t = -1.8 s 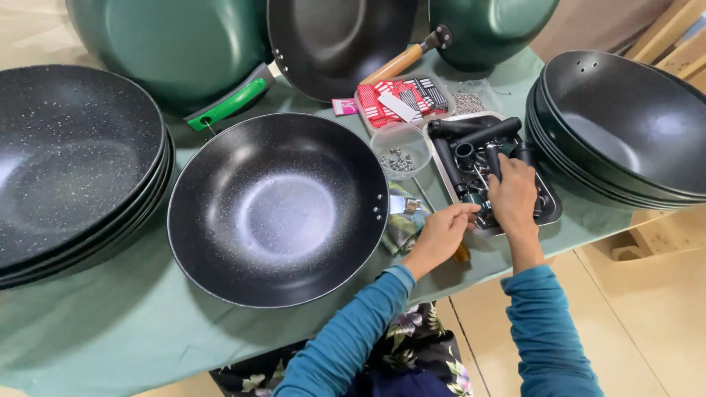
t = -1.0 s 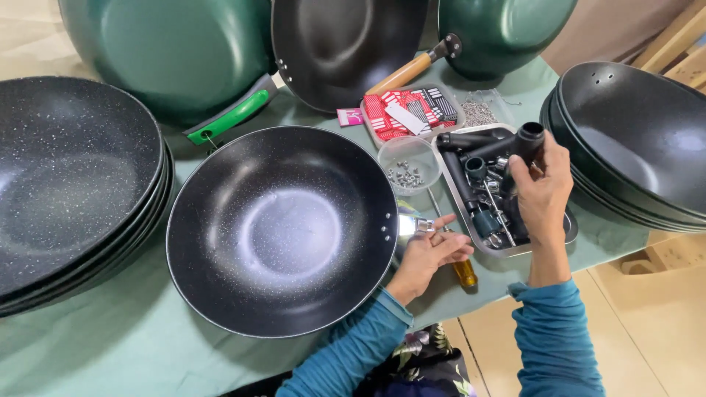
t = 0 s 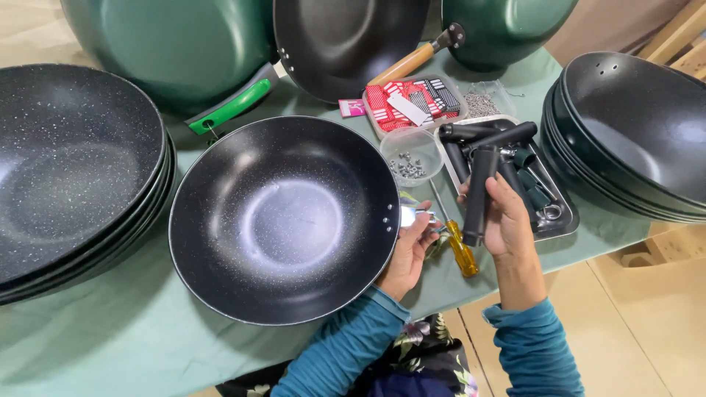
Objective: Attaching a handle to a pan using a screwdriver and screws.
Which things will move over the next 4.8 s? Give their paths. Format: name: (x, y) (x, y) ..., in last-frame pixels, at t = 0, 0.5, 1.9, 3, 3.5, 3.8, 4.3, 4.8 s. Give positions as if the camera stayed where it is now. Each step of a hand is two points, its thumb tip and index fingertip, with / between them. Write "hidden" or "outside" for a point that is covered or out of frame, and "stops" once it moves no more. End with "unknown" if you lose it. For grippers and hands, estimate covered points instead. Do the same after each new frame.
black handle grip with chrome collar: (479, 195) (499, 213) (488, 217) (485, 218) stops
right hand: (492, 180)/(481, 170) (517, 215)/(562, 198) (516, 219)/(518, 210) (509, 207)/(535, 199) (510, 211)/(526, 204) (517, 210)/(522, 205) (513, 208)/(521, 203) (518, 209)/(526, 200)

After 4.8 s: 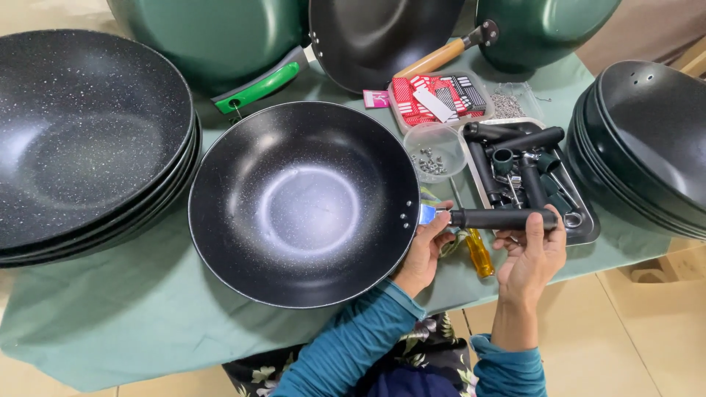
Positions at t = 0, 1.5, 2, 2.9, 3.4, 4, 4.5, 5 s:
green end cap with long ring bolt: (557, 204) hidden hidden (591, 142) (477, 236) (479, 260) (510, 270) (654, 292)
left hand: (443, 211)/(447, 198) (462, 225)/(468, 211) (462, 229)/(468, 210) (490, 283)/(509, 285) (487, 262)/(512, 250) (470, 277)/(481, 275) (472, 277)/(492, 260) (467, 262)/(466, 247)
right hand: (541, 215)/(550, 207) (552, 191)/(557, 180) (555, 175)/(549, 167) (642, 207)/(656, 193) (499, 287)/(508, 279) (485, 291)/(488, 285) (535, 273)/(525, 252) (705, 304)/(682, 280)

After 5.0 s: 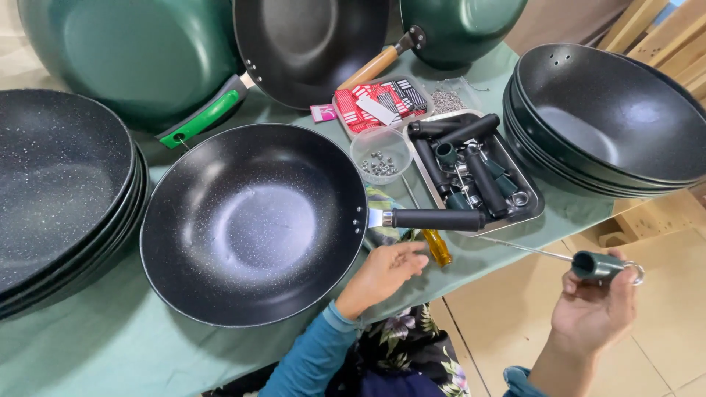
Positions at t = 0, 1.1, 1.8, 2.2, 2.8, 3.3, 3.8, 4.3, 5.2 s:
green end cap with long ring bolt: (596, 267) (509, 222) (501, 222) (497, 224) (495, 223) stops
left hand: (422, 264)/(423, 249) (402, 225)/(404, 204) (401, 221)/(401, 202) (404, 226)/(406, 206) (468, 234)/(469, 208) (461, 233)/(469, 209) (463, 236)/(470, 211) (466, 231)/(482, 210) (466, 231)/(478, 210)
right hand: (635, 272)/(616, 252) (530, 225)/(548, 204) (515, 224)/(546, 206) (525, 225)/(532, 204) (523, 220)/(512, 213) (530, 228)/(529, 209) (531, 212)/(529, 213) (516, 211)/(519, 212) (515, 240)/(523, 214)

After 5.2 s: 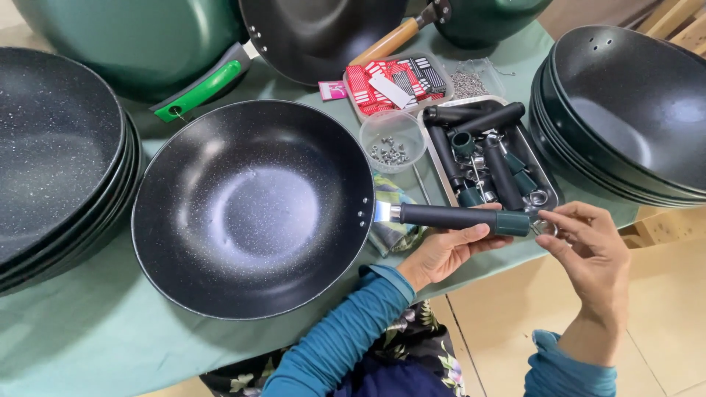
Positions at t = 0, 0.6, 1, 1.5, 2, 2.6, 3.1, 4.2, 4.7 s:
right hand: (537, 242)/(549, 215) (537, 230)/(544, 212) (541, 217)/(543, 216) (551, 214)/(539, 234) (543, 233)/(546, 224) (548, 234)/(551, 220) (557, 213)/(536, 235) (531, 237)/(538, 215) (538, 214)/(544, 195)

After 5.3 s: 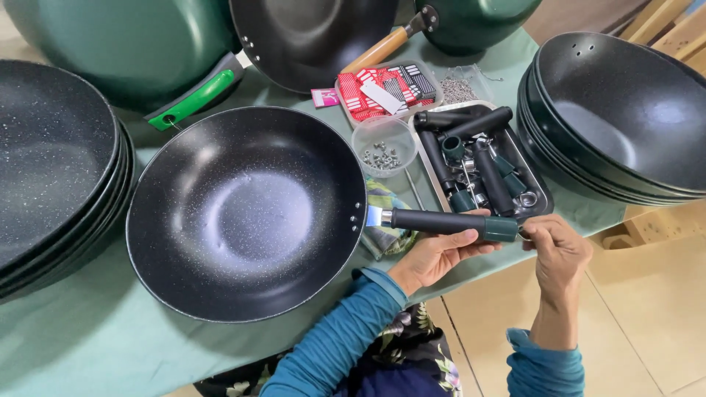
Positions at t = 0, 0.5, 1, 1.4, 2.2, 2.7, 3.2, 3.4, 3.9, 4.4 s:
right hand: (532, 225)/(526, 232) (534, 213)/(527, 236) (526, 246)/(533, 225) (537, 231)/(526, 240) (534, 234)/(526, 232) (519, 251)/(530, 229) (532, 221)/(524, 239) (529, 221)/(522, 216) (530, 235)/(522, 236) (520, 239)/(526, 206)

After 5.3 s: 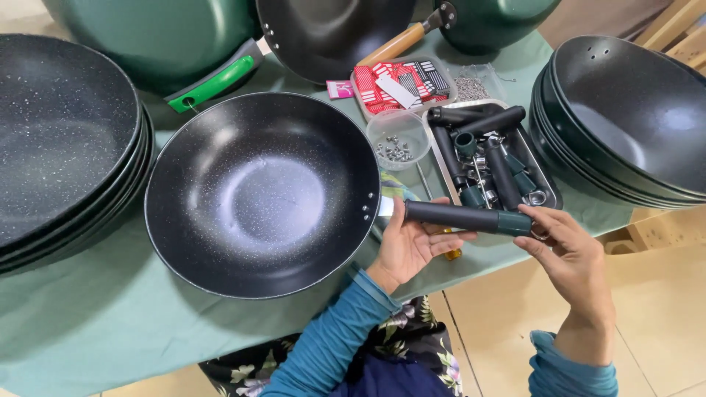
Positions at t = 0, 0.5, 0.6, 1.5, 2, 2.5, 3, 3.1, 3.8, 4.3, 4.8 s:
right hand: (517, 244)/(522, 209) (522, 247)/(537, 206) (528, 245)/(538, 215) (541, 222)/(538, 220) (536, 242)/(532, 210) (539, 238)/(533, 217) (537, 220)/(542, 239) (537, 216)/(537, 238) (534, 224)/(538, 212) (543, 228)/(539, 240) (542, 216)/(541, 243)

